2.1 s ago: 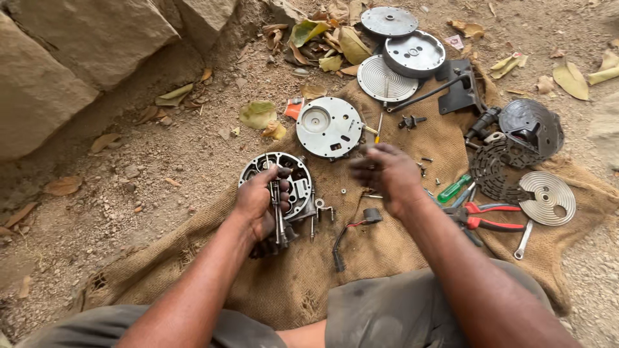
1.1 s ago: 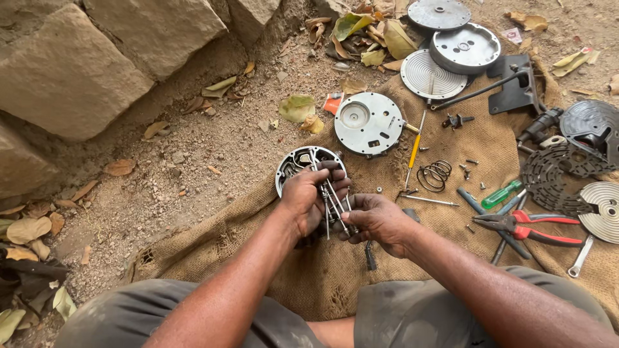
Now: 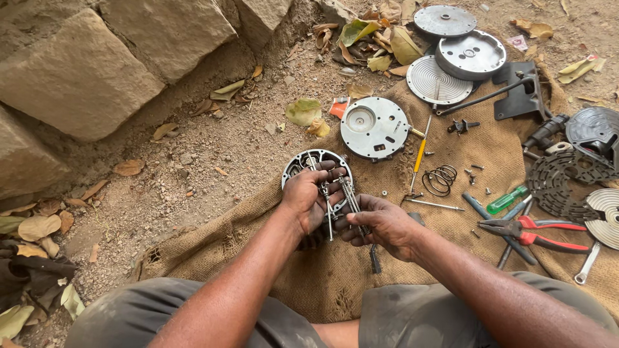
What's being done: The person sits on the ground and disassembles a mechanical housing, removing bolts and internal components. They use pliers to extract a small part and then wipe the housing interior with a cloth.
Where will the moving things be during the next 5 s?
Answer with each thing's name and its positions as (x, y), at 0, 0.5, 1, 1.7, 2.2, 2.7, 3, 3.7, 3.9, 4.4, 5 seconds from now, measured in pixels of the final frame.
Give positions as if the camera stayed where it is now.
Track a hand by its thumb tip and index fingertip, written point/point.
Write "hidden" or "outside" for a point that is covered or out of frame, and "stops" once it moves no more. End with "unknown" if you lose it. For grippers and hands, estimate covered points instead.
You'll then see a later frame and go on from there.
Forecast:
bunch of long steel bolts: (351, 205) (349, 210) (353, 212) (358, 209) (357, 200) (361, 201) (361, 197) (410, 185) (399, 200) (382, 216) (462, 156)
dark striped cloth: (311, 240) (311, 240) (311, 240) (311, 240) (311, 240) (311, 240) (311, 240) (311, 240) (311, 240) (311, 240) (289, 224)
left hand: (324, 172)/(330, 164) (325, 169)/(338, 162) (300, 155)/(326, 160) (311, 161)/(326, 166) (321, 164)/(335, 166) (323, 169)/(339, 166) (321, 171)/(334, 168) (315, 179)/(314, 178) (330, 194)/(333, 180) (379, 258)/(370, 228) (331, 221)/(343, 206)
right hand: (348, 213)/(343, 209) (342, 217)/(340, 213) (347, 215)/(339, 217) (359, 207)/(345, 207) (353, 209)/(345, 195) (350, 215)/(349, 191) (355, 210)/(349, 194) (397, 167)/(394, 176) (390, 184)/(383, 187) (365, 203)/(367, 207) (439, 162)/(445, 155)

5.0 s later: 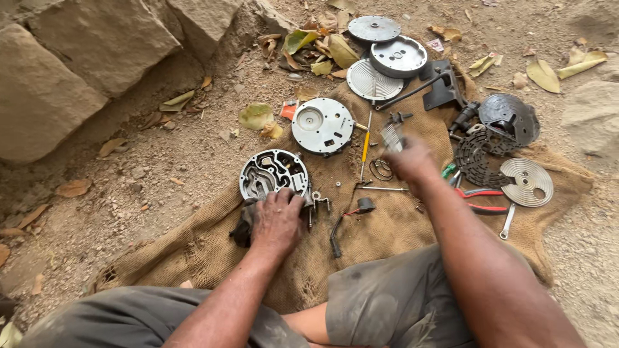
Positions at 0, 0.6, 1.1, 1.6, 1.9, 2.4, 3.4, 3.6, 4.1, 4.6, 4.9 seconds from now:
bunch of long steel bolts: (395, 143) (329, 208) (297, 215) stops
single long steel bolt: (384, 189) (384, 189) (384, 189) (391, 188) (302, 198) (281, 207) (301, 201) (297, 195) (284, 206) (293, 228) (295, 206)
round metal housing with channels: (274, 179) (251, 170) (250, 170) (260, 168) (247, 172) stops
dark striped cloth: (250, 222) (217, 215) (213, 217) (217, 217) stops
left hand: (290, 217)/(300, 202) (245, 195)/(250, 191) (259, 189)/(250, 181) (259, 177)/(253, 172) (288, 190)/(287, 193) (275, 186)/(281, 191) (287, 203)/(289, 209) (288, 202)/(290, 196) (278, 193)/(283, 190) (246, 171)/(253, 172) (293, 195)/(300, 194)
right hand: (379, 152)/(384, 147) (322, 209)/(323, 210) (337, 188)/(335, 185) (393, 188)/(393, 188) (318, 198)/(326, 190) (328, 184)/(329, 180) (317, 195)/(310, 190) (320, 202)/(310, 193) (298, 224)/(289, 218) (296, 232)/(292, 235) (296, 223)/(294, 225)

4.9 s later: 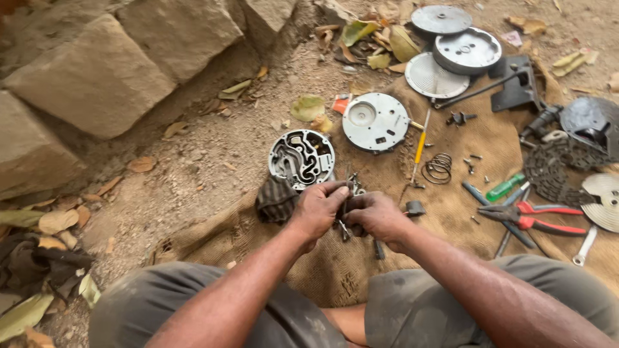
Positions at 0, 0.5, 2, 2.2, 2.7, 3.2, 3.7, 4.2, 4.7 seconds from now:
left hand: (344, 190)/(351, 189) (339, 204)/(340, 200) (335, 199)/(330, 202) stops
right hand: (344, 218)/(341, 220) (367, 189)/(360, 183) (355, 189)/(353, 194) (351, 184)/(354, 204) (348, 194)/(354, 207) (351, 188)/(355, 202) (348, 191)/(351, 201) (344, 192)/(350, 199) (349, 185)/(352, 204)

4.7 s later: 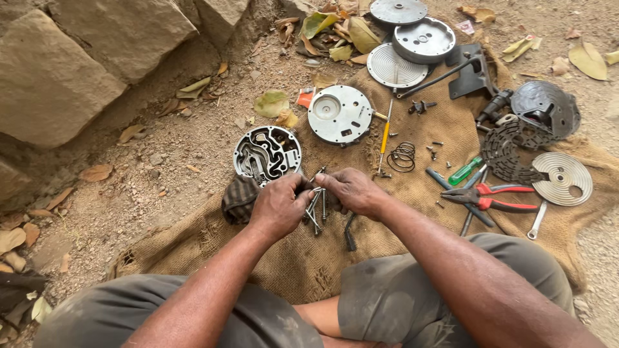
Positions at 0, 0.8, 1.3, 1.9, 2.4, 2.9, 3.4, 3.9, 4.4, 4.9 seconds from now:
left hand: (309, 191)/(304, 194) (310, 190)/(303, 193) (312, 192)/(305, 194) (313, 191)/(307, 195) (310, 201)/(302, 199) (313, 205)/(303, 204) (312, 202)/(305, 201) (316, 205)/(308, 205) stops

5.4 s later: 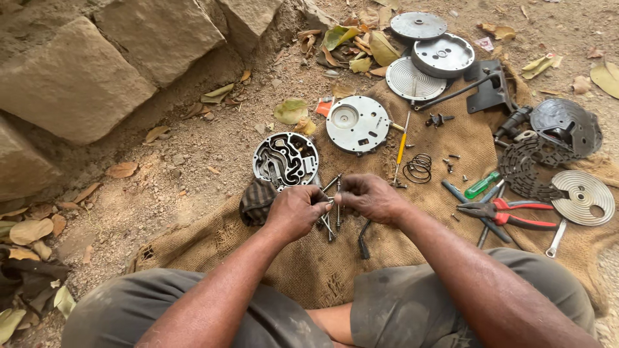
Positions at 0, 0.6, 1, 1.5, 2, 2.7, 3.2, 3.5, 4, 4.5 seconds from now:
single long steel bolt: (329, 200) (329, 199) (332, 194) (333, 192) (329, 191) (334, 189) (337, 187) (335, 189) (328, 195) (328, 201)
black coil spring: (417, 168) (417, 168) (417, 168) (417, 168) (417, 168) (417, 168) (417, 168) (417, 168) (417, 168) (423, 150)
left hand: (327, 207)/(322, 210) (330, 205)/(322, 208) (328, 195)/(318, 205) (330, 195)/(320, 205) (329, 195)/(321, 198) (327, 192)/(319, 200) (326, 191)/(320, 202) (327, 193)/(321, 203) (323, 197)/(317, 196) (324, 201)/(318, 196)
right hand: (332, 197)/(336, 202) (333, 191)/(342, 205) (334, 190)/(335, 189) (340, 181)/(342, 185) (343, 176)/(346, 186) (345, 178)/(347, 188) (350, 170)/(349, 181) (348, 181)/(347, 179) (434, 127)/(434, 126) (423, 159)/(427, 144)

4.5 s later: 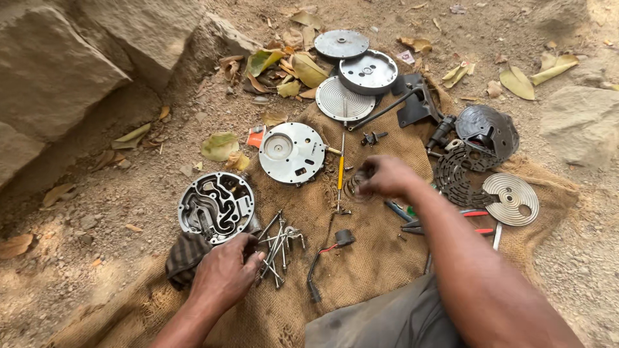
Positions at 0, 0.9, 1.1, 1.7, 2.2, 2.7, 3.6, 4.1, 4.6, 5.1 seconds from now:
black coil spring: (356, 184) (391, 141) stops
handful of small screws: (387, 184) (387, 184) (387, 184) (395, 185) (399, 191) (397, 191) (392, 188) (267, 232) (269, 246) (268, 242)
left hand: (258, 256)/(252, 248) (270, 261)/(262, 249) (271, 259)/(262, 249) (271, 257)/(264, 250) (272, 260)/(265, 253) (274, 259)/(267, 248) (275, 255)/(271, 251) (260, 218)/(281, 222) (263, 218)/(283, 223) (261, 213)/(282, 222)
right hand: (357, 193)/(360, 176) (396, 165)/(405, 155) (380, 175)/(394, 171) (399, 174)/(397, 169) (409, 186)/(402, 181) (393, 190)/(393, 186) (391, 188)/(389, 180) (272, 237)/(272, 228) (351, 172)/(346, 162) (348, 191)/(348, 184)

